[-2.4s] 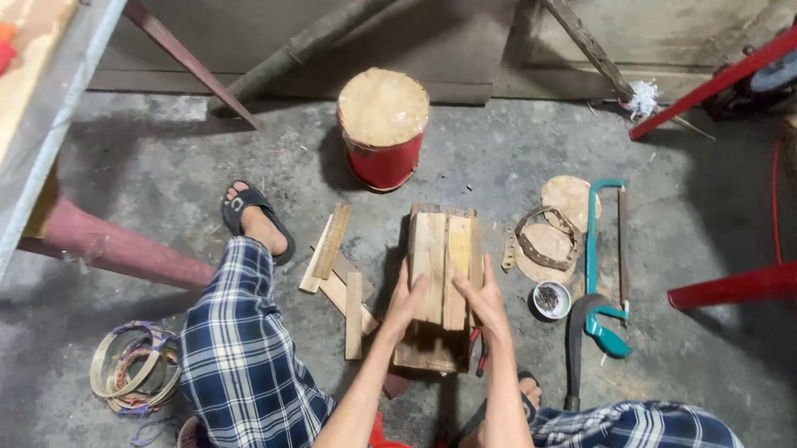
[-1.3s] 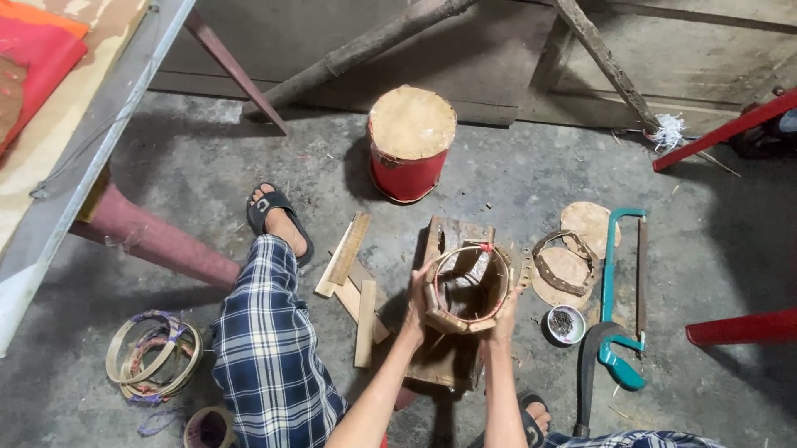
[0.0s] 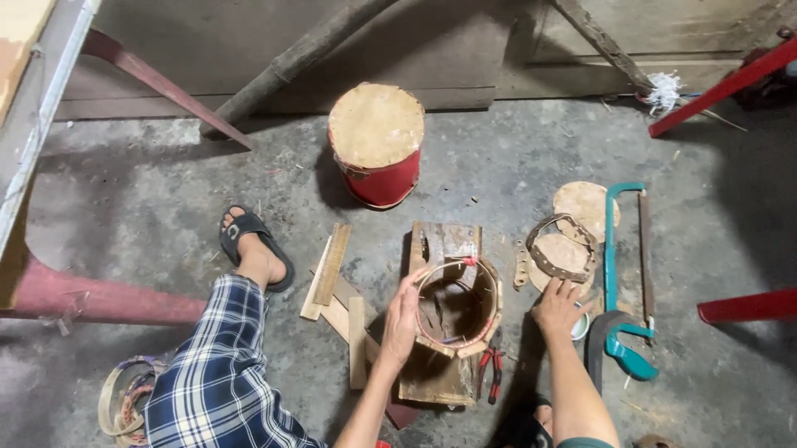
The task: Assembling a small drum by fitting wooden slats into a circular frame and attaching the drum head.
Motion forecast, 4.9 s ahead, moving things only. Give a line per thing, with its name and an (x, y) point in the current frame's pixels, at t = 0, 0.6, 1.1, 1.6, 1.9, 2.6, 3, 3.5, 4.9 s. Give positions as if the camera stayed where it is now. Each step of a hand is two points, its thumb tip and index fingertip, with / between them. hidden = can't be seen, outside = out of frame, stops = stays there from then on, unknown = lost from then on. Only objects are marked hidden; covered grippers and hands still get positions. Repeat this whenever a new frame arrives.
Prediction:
wooden slat drum shell: (457, 306) (460, 303) (462, 302) (463, 302) (456, 304) (432, 319) (439, 336) hidden hidden
smooth brown drum skin disc: (559, 263) (559, 263) (559, 263) (565, 266) (548, 270) (476, 290) (462, 299) (458, 297) (453, 298)
left hand: (411, 286)/(429, 267) (421, 288)/(426, 264) (423, 287)/(428, 265) (424, 288)/(429, 266) (422, 289)/(428, 273) (399, 283)/(424, 266) (415, 289)/(416, 269) (407, 292)/(410, 274) (412, 293)/(407, 272)
right hand: (543, 304)/(556, 282) (552, 292)/(555, 278) (547, 295)/(552, 262) (553, 283)/(553, 284) (581, 248)/(583, 245) (520, 258)/(517, 246) (486, 265)/(481, 252) (483, 258)/(482, 246) (481, 262)/(476, 244)

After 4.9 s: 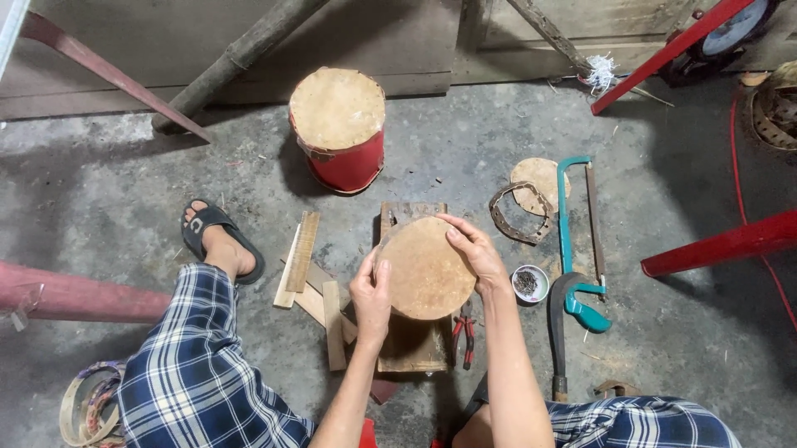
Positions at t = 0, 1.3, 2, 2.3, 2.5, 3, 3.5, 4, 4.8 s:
smooth brown drum skin disc: (426, 268) (431, 271) (441, 268) (438, 272) (440, 275) (440, 273) (443, 272) (449, 272) (450, 260)
dark perforated leather ring: (521, 212) (521, 212) (521, 212) (521, 212) (521, 212) (521, 212) (521, 212) (531, 212) (502, 246)
left hand: (387, 263)/(381, 245) (387, 270)/(380, 249) (459, 273)/(448, 232) (455, 270)/(443, 234) (449, 259)/(444, 237) (464, 278)/(438, 227) (463, 276)/(441, 227) (473, 282)/(450, 225) (469, 283)/(449, 230)
right hand: (450, 230)/(444, 214) (452, 229)/(446, 213) (455, 234)/(448, 215) (445, 239)/(439, 214) (452, 237)/(442, 216) (448, 233)/(437, 221) (450, 231)/(442, 215) (508, 229)/(524, 218) (510, 210)/(519, 200)

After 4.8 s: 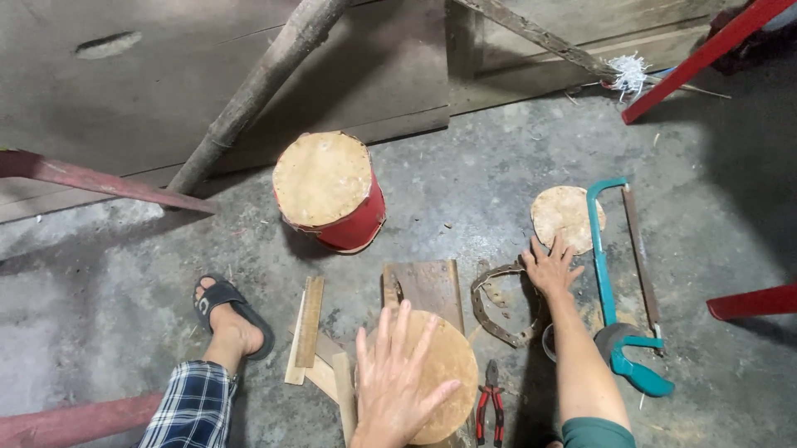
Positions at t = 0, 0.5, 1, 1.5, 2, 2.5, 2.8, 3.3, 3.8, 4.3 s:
smooth brown drum skin disc: (423, 376) (420, 380) (420, 403) outside outside outside outside outside (396, 389) (313, 318)
pale cracked drum skin disc: (567, 219) (559, 208) (526, 210) (440, 302) (409, 337) (380, 397) (366, 402) (533, 291) (504, 322) (492, 326)
left hand: (460, 382)/(433, 319) (455, 380)/(431, 319) (460, 386)/(438, 326) (389, 390)/(374, 327) (357, 395)/(356, 373) (336, 414)/(341, 370) (316, 430)/(328, 380) (326, 383)/(327, 339) (372, 366)/(364, 342) (304, 344)/(294, 338)
right hand: (524, 253)/(535, 238) (559, 229)/(554, 224) (580, 241)/(602, 220) (510, 317)/(517, 281) (469, 369)/(476, 322) outside (461, 431)/(503, 360) (556, 333)/(563, 317) (539, 332)/(546, 321) (536, 349)/(543, 332)

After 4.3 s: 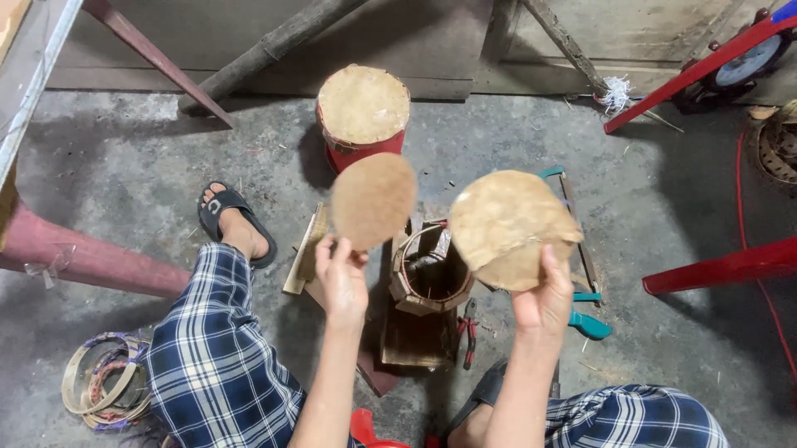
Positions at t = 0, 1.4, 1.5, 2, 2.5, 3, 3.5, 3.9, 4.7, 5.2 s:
wooden slat drum shell: (431, 268) (431, 268) (431, 268) (431, 268) (431, 268) (431, 268) (431, 268) (420, 280) (406, 296) (400, 309)
smooth brown drum skin disc: (372, 200) (322, 267) stops
pale cracked drum skin disc: (513, 230) (435, 257) (436, 257) (436, 259) (434, 258) (439, 254) (433, 253) (433, 253) (454, 258) (443, 271)
left hand: (346, 234)/(334, 230) (391, 244)/(394, 238) (392, 243)/(397, 235) (395, 244)/(397, 237) (402, 247)/(399, 236) (392, 238)/(393, 231) (382, 248)/(357, 223) (410, 248)/(376, 217) (372, 246)/(393, 234) (370, 245)/(398, 237)
right hand: (549, 242)/(554, 234) (479, 246)/(482, 238) (481, 246)/(484, 238) (486, 246)/(486, 238) (451, 249)/(452, 246) (530, 290)/(530, 293) (513, 281)/(516, 280) (456, 247)/(490, 210) (512, 249)/(507, 241) (479, 258)/(484, 244)

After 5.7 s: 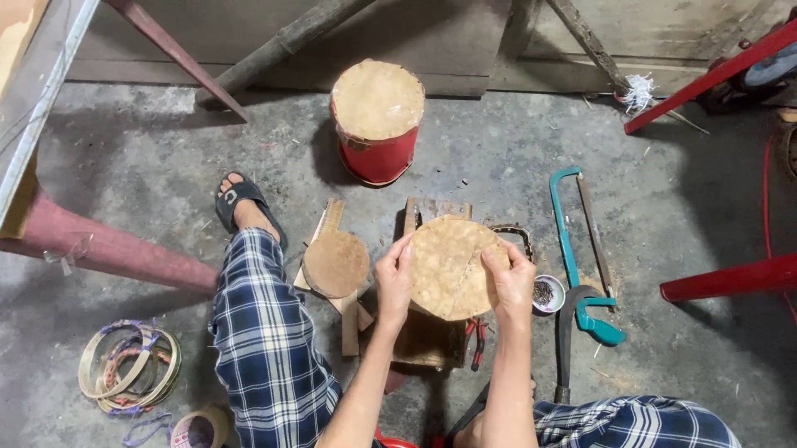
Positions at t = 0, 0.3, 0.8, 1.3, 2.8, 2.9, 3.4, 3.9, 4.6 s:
left hand: (409, 247)/(414, 231) (417, 234)/(423, 220) (418, 237)/(430, 222) (428, 235)/(436, 216) (417, 235)/(408, 212) (450, 262)/(433, 220) (475, 304)/(468, 259) (474, 299)/(468, 260) (478, 305)/(472, 262)
right hand: (484, 248)/(493, 236) (485, 251)/(494, 238) (488, 252)/(496, 238) (488, 252)/(497, 238) (504, 251)/(500, 250) (507, 257)/(502, 259) (495, 257)/(494, 266) (497, 257)/(496, 265) (496, 253)/(499, 254)

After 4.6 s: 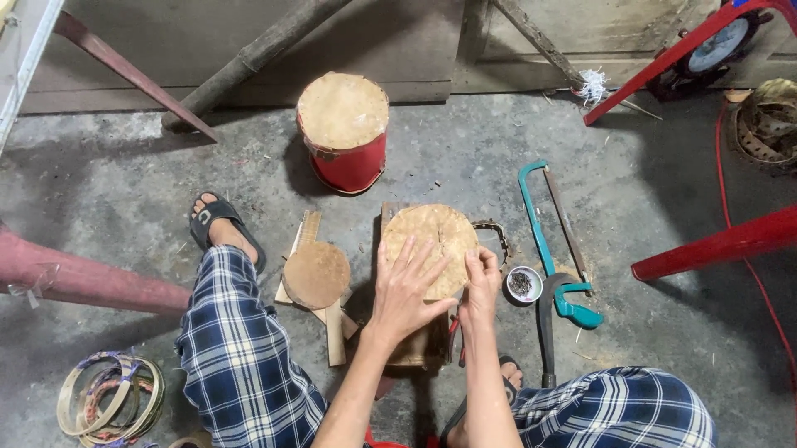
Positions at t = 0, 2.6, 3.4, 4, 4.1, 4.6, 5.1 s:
wooden slat drum shell: hidden (420, 306) (426, 291) (398, 291) stops
pale cracked drum skin disc: (430, 253) (430, 256) (430, 248) (443, 243) stops
left hand: (457, 301)/(448, 260) (403, 299)/(411, 276) (397, 258)/(382, 236) (432, 307)/(430, 279) (422, 340)/(422, 314) (248, 420)/(222, 401) (257, 439)/(222, 415)
right hand: (472, 249)/(476, 250) (493, 251)/(496, 240) (471, 248)/(475, 233) (483, 241)/(491, 227) (484, 241)/(495, 224) (488, 243)/(505, 230) (491, 250)/(505, 229)

